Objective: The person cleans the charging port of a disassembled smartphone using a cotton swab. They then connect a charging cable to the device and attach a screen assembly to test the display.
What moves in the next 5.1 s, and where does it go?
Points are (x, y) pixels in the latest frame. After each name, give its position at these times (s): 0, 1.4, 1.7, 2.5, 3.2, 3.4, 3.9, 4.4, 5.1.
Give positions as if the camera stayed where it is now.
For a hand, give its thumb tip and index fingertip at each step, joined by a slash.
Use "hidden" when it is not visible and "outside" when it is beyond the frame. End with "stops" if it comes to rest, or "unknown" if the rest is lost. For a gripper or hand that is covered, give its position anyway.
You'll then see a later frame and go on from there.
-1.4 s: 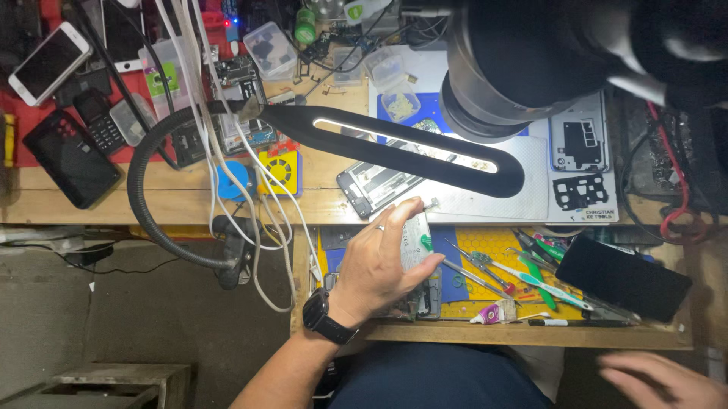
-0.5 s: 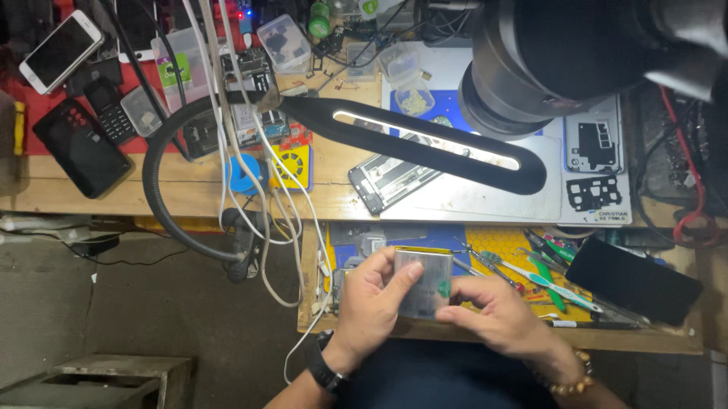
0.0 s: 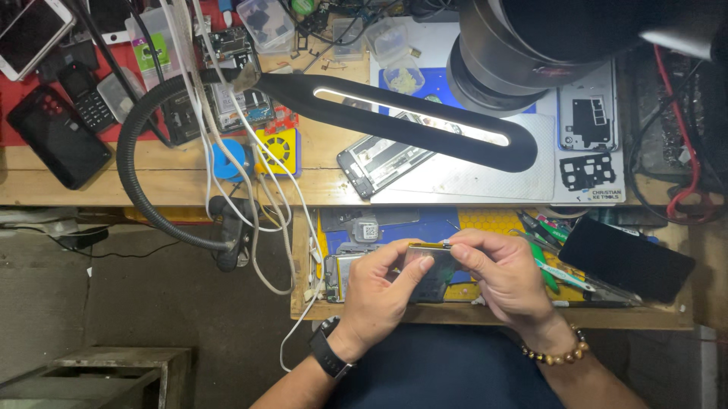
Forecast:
silver phone battery with green sticker: (430, 273) (438, 243) (431, 246) (431, 248) (378, 226) (339, 230) (238, 308) (271, 294) (376, 245)
opened smartphone with copper patch: (387, 159) (430, 224) (430, 233) (430, 235) (373, 216) (335, 215) (234, 293) (263, 284) (370, 237)
white charging cable: (311, 304) (311, 304) (311, 304) (311, 304) (311, 304) (311, 304) (288, 377) (276, 398) (390, 355)
left hand: (429, 260)/(430, 247) (409, 248)/(408, 203) (415, 242)/(414, 206) (417, 246)/(415, 211) (365, 212)/(354, 184) (330, 222)/(319, 183) (222, 301)/(207, 266) (257, 299)/(244, 265) (382, 265)/(358, 216)
right hand: (458, 250)/(447, 244) (459, 210)/(452, 200) (448, 213)/(445, 199) (441, 208)/(434, 195) (447, 205)/(437, 183) (460, 265)/(449, 254) outside/(318, 390) (317, 393)/(284, 405) (445, 389)/(433, 375)

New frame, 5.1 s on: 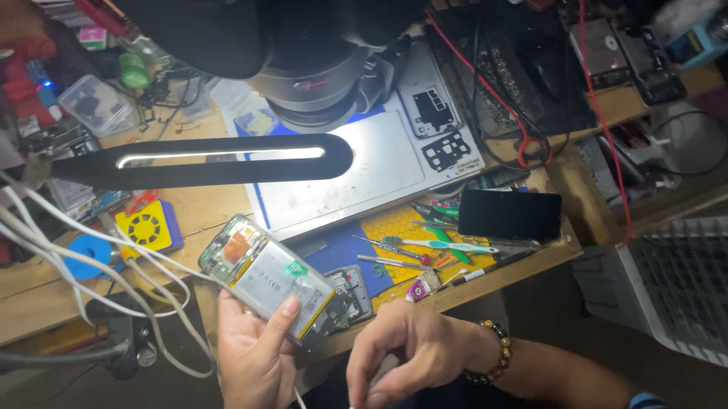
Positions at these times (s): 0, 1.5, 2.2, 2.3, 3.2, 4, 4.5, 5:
silver phone battery with green sticker: (282, 286) (247, 256) (251, 253) (252, 252) (246, 260) (254, 263) (222, 298) (255, 278)
opened smartphone with copper patch: (274, 281) (245, 255) (251, 252) (251, 251) (233, 255) (247, 257) (219, 295) (248, 272)
white charging cable: (299, 398) (346, 346) (347, 341) (347, 340) (336, 329) (352, 331) (354, 380) (347, 387)
left hand: (293, 304)/(255, 264) (274, 276)/(251, 242) (277, 274)/(252, 238) (277, 271)/(253, 237) (290, 280)/(234, 251) (290, 286)/(263, 263) (242, 342)/(228, 290) (285, 312)/(258, 274)
right hand: (376, 406)/(362, 397) (340, 291)/(330, 293) (333, 285)/(332, 299) (331, 287)/(330, 297) (326, 295)/(339, 296) (340, 301)/(340, 296) (358, 319)/(315, 319) (340, 318)/(328, 319)

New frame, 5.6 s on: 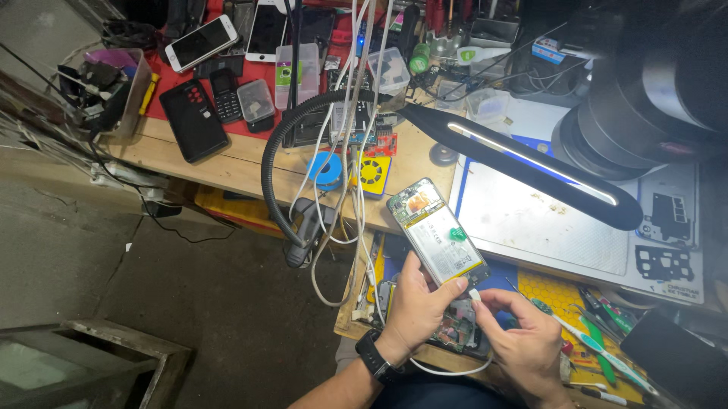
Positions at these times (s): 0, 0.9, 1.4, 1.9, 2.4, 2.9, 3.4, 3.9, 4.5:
silver phone battery with green sticker: (444, 245) (445, 246) (444, 247) (444, 248) (448, 247) (458, 247) stops
opened smartphone with copper patch: (438, 236) (439, 238) (438, 239) (439, 240) (442, 238) (453, 236) stops
left hand: (463, 280)/(449, 251) (461, 281)/(448, 257) (461, 281)/(448, 259) (462, 283)/(446, 262) (466, 284)/(451, 264) (469, 281)/(461, 261) (468, 281)/(460, 266) (464, 292)/(455, 257) (469, 290)/(455, 257)

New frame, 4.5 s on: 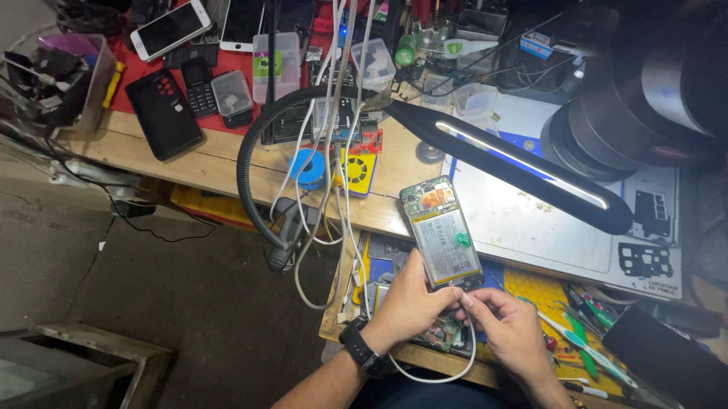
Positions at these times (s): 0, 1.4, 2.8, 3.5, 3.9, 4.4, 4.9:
silver phone battery with green sticker: (446, 245) (437, 235) (413, 275) hidden hidden (418, 274) (418, 287)
opened smartphone with copper patch: (442, 235) (431, 223) (409, 275) (413, 279) (422, 275) (419, 273) (418, 293)
white and teal toothbrush: (578, 342) (578, 342) (536, 316) hidden hidden hidden hidden
left hand: (456, 290)/(441, 256) (454, 273)/(447, 244) (424, 309)/(456, 296) (408, 276)/(429, 266) (430, 265)/(435, 259) (430, 273)/(435, 259) (404, 320)/(424, 307)
right hand: (466, 300)/(458, 301) (455, 349)/(449, 346) (545, 312)/(547, 301) outside outside outside unknown

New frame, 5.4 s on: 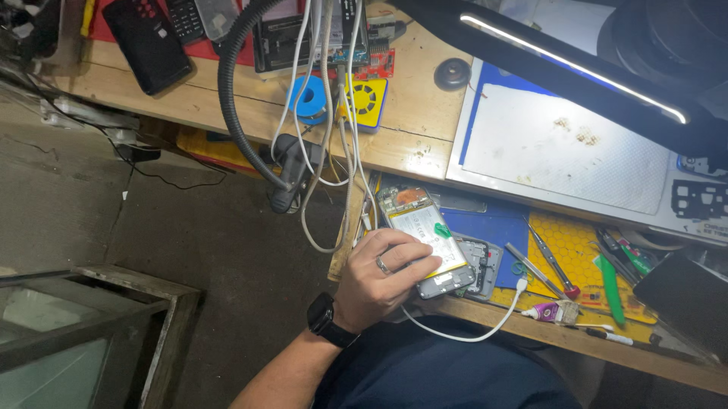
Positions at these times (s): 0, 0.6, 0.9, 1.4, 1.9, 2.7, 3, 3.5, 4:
silver phone battery with green sticker: (429, 239) (406, 238) (408, 242) (411, 236) hidden hidden hidden hidden hidden
opened smartphone with copper patch: (427, 241) (406, 237) (408, 240) (411, 236) (466, 204) (477, 205) (476, 204) (470, 210) (467, 214)
white and teal toothbrush: hidden (421, 199) (423, 203) (444, 198) (535, 229) (533, 221) (529, 220) (526, 226) (535, 218)
left hand: (430, 272)/(438, 260) (406, 282)/(418, 266) (408, 282)/(418, 265) (407, 270)/(420, 259) (452, 215)/(480, 178) (465, 217)/(489, 181) (471, 215)/(489, 181) (465, 220)/(484, 188) (467, 223)/(480, 192)
right hand: (668, 300)/(673, 298) (419, 209)/(407, 196) (414, 212)/(408, 202) (437, 207)/(444, 197) (529, 254)/(530, 215) (536, 249)/(530, 211) (534, 253)/(523, 214) (535, 252)/(520, 212) (525, 254)/(517, 218)

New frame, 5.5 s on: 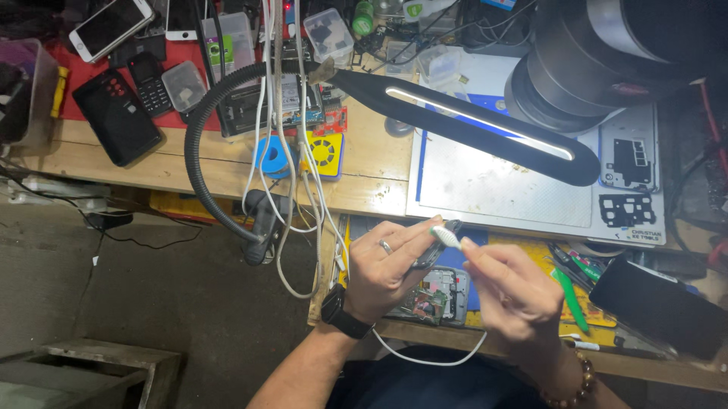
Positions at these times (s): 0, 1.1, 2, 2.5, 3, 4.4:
white and teal toothbrush: (466, 250) (473, 257) (481, 250) (480, 251) (474, 257) (479, 260)
right hand: (471, 268)/(467, 243) (479, 277)/(474, 246) (489, 268)/(483, 244) (485, 270)/(480, 245) (482, 270)/(478, 246) (499, 277)/(484, 249)

